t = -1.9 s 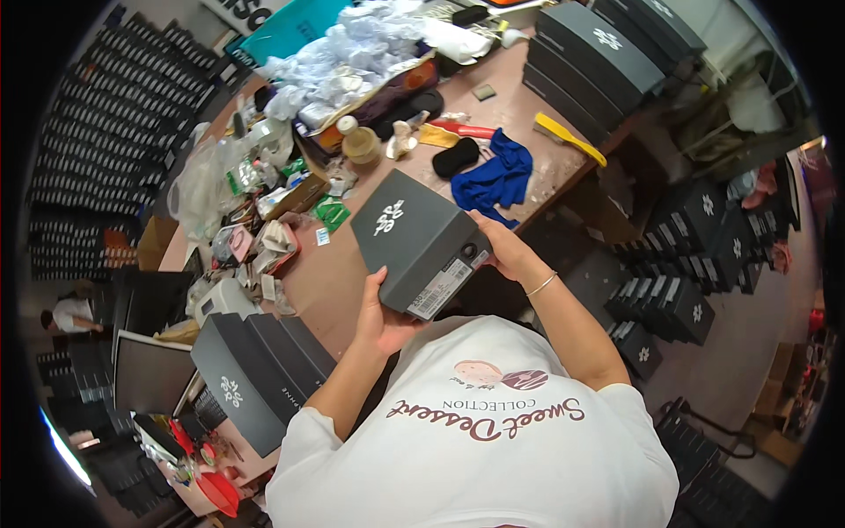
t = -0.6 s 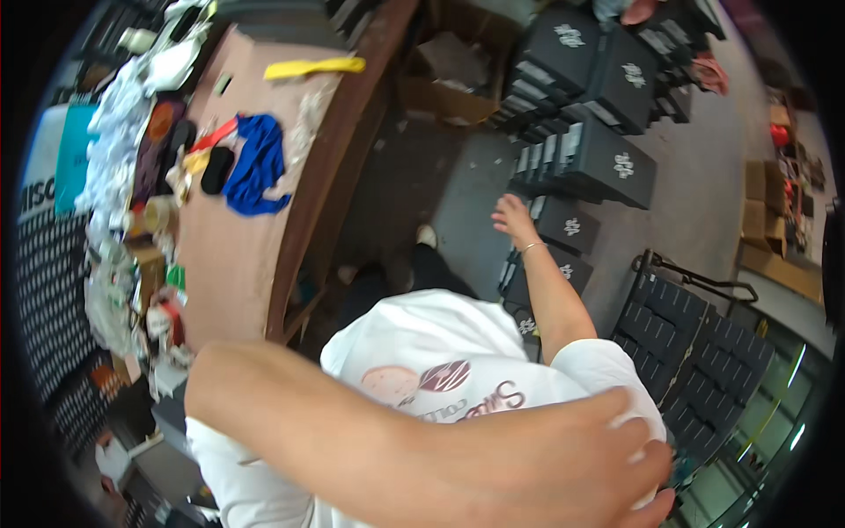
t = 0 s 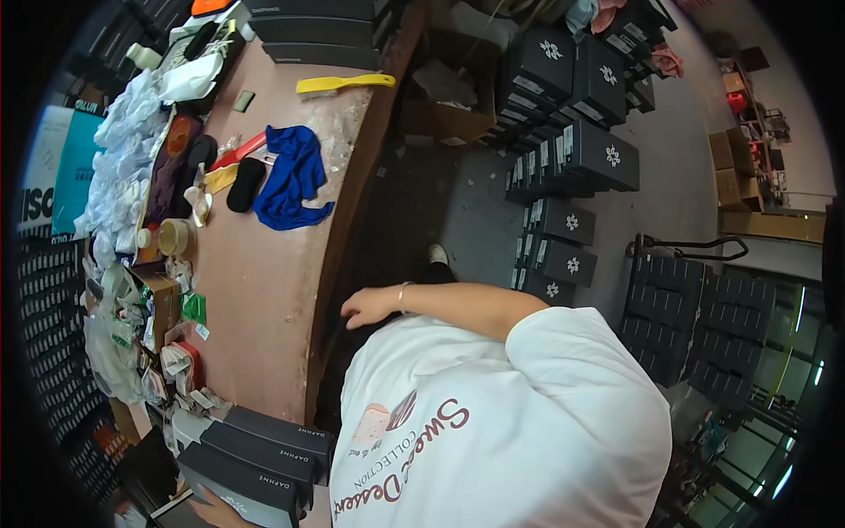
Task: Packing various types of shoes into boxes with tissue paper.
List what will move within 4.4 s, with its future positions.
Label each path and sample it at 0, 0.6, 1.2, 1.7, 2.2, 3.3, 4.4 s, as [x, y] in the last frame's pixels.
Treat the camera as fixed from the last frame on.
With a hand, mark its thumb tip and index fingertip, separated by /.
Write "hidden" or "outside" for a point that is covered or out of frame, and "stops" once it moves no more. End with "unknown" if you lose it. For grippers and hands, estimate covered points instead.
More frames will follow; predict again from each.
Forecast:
dark gray shoebox base: [240, 483] [238, 432] [265, 277] [215, 254] stops
gray shoebox lid with white interior: [235, 504] [234, 451] [261, 313] [254, 358] [246, 362] stops
black strappy heeled sandal: hidden hidden hidden [233, 255] [233, 255] [233, 255] [214, 284]
left hand: [198, 485]/[186, 493] [224, 469]/[226, 460] [229, 336]/[243, 325] [208, 415]/[218, 404] [251, 281]/[234, 266] [263, 278]/[235, 265] [196, 301]/[204, 274]
right hand: [349, 329]/[346, 317] [242, 421]/[234, 394] [257, 278]/[276, 269] [269, 370]/[269, 354] [294, 348]/[295, 335] [294, 330]/[293, 325] [212, 274]/[223, 280]

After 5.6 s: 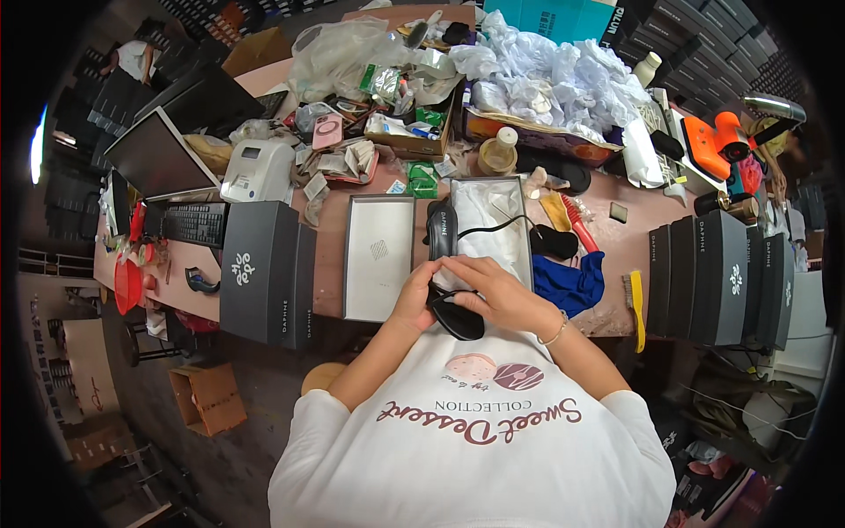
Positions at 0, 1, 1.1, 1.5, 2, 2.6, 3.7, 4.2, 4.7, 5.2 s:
black strappy heeled sandal: [450, 271] [476, 244] [476, 246] [474, 245] [480, 256] [380, 264] [426, 290] [459, 267] [483, 240] [472, 270]
yellow shoe brush: [636, 309] [636, 309] [636, 309] [636, 309] [633, 299] [391, 250] [559, 220] [611, 260] stops
black oval sponge: [554, 242] [554, 242] [554, 242] [554, 242] [554, 242] [554, 242] [554, 242] [542, 241] [532, 231] [515, 217]
left hand: [436, 256]/[456, 257] [447, 226]/[446, 209] [448, 228]/[448, 212] [440, 251]/[448, 238] [463, 220]/[474, 212] [339, 235]/[363, 223] [432, 296]/[452, 277] [462, 271]/[464, 267] [482, 254]/[483, 258] [475, 279]/[480, 277]
right hand: [462, 298]/[448, 265] [538, 250]/[497, 239] [522, 255]/[491, 243] [512, 266]/[481, 248] [628, 308]/[643, 292] [419, 283]/[403, 247] [566, 246]/[565, 223] [557, 251]/[562, 228] [584, 186]/[591, 168] [537, 234]/[524, 213]

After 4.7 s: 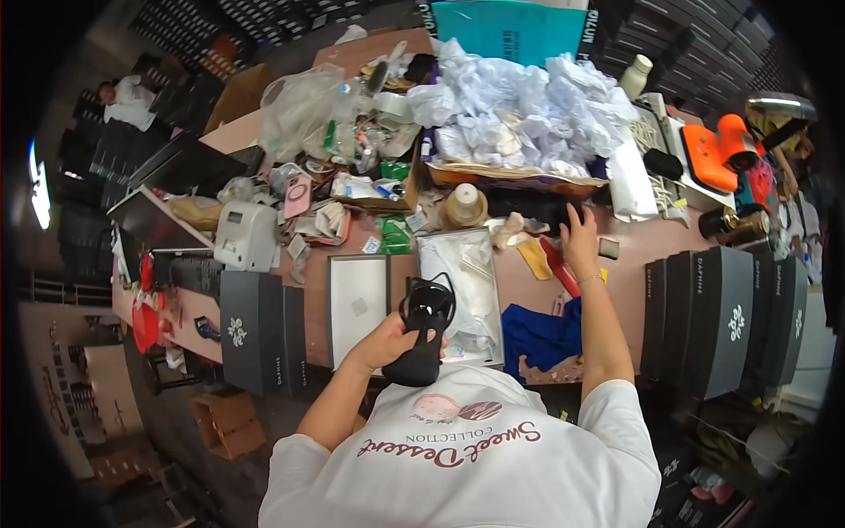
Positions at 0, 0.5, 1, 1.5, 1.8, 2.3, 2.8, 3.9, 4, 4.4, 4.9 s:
black strappy heeled sandal: [422, 330] [418, 352] [370, 336] [378, 321] stops
black oval sponge: [501, 291] [466, 294] [525, 276] [542, 304] stops
white translucent shoe bag: [465, 301] [465, 301] [465, 301] [453, 306] [464, 297] [479, 341] [446, 318] [485, 320] [466, 311] [454, 327] [465, 343]
left hand: [432, 334]/[438, 333] [430, 355]/[438, 350] [388, 328]/[386, 331] [443, 315]/[447, 297] [441, 301]/[439, 293] [451, 290]/[449, 274] [381, 295]/[406, 283] [415, 299]/[427, 295] [406, 290]/[419, 282] [374, 327]/[400, 305] [401, 302]/[419, 281]
right hand: [566, 225]/[572, 204] [484, 314]/[466, 298] [514, 298]/[513, 276] [474, 320]/[471, 309] [461, 333]/[463, 314] [508, 364]/[514, 353] [452, 353]/[434, 336] [547, 337]/[539, 328] [541, 332]/[530, 319] [491, 322]/[473, 302] [483, 384]/[478, 350]

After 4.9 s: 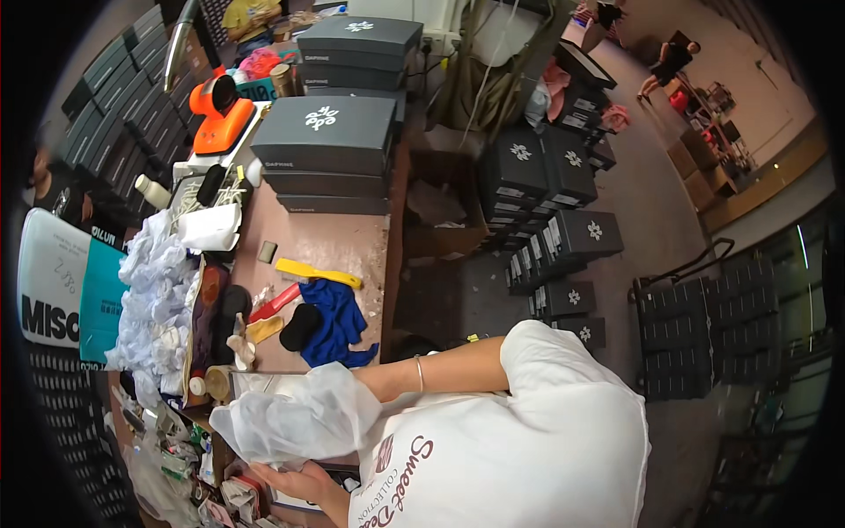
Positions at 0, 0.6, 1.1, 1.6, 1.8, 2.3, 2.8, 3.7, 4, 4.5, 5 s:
black strappy heeled sandal: hidden [346, 296] [276, 352] [299, 413] [298, 413] [309, 414] [303, 413] [310, 410] [313, 400] [250, 455] [295, 462]
yellow shoe brush: [317, 273] [317, 273] [317, 273] [317, 273] [317, 273] [317, 273] [317, 273] [317, 273] [317, 273] [304, 272] [269, 487]
white translucent shoe bag: [297, 414] [279, 381] [294, 395] [284, 384] stops
left hand: [254, 461]/[250, 441] [218, 450]/[217, 434] [336, 410]/[328, 408] [326, 404]/[317, 404] [329, 413]/[325, 410] [336, 441]/[333, 442] [339, 439]/[333, 435] [316, 432]/[308, 416] [327, 407]/[317, 386] [226, 469]/[225, 441] [270, 479]/[267, 451]
right hand: [322, 408]/[299, 406] [322, 335]/[304, 339] [306, 346]/[286, 342] [329, 396]/[304, 383] [340, 419]/[319, 414] [345, 414]/[334, 412] [348, 424]/[333, 424] [405, 256]/[395, 249] [370, 296]/[353, 282] [328, 278]/[309, 266] [305, 454]/[278, 466]

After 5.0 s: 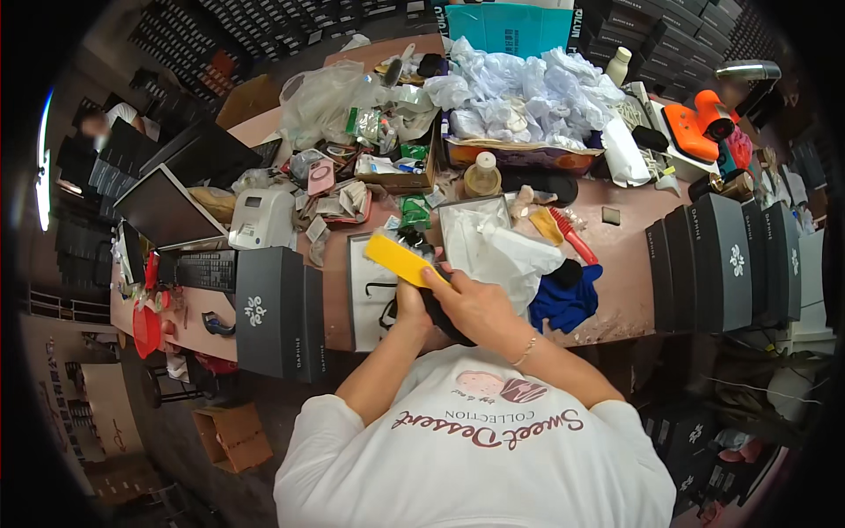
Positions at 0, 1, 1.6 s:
black strappy heeled sandal: [430, 284] [469, 278] [499, 284]
yellow shoe brush: [416, 269] [618, 256] [634, 247]
black oval sponge: [565, 273] [565, 273] [514, 252]
left hand: [402, 255]/[434, 250] [462, 264]/[475, 257] [503, 292]/[510, 291]
right hand: [456, 304]/[437, 275] [600, 268]/[607, 256] [543, 270]/[523, 251]

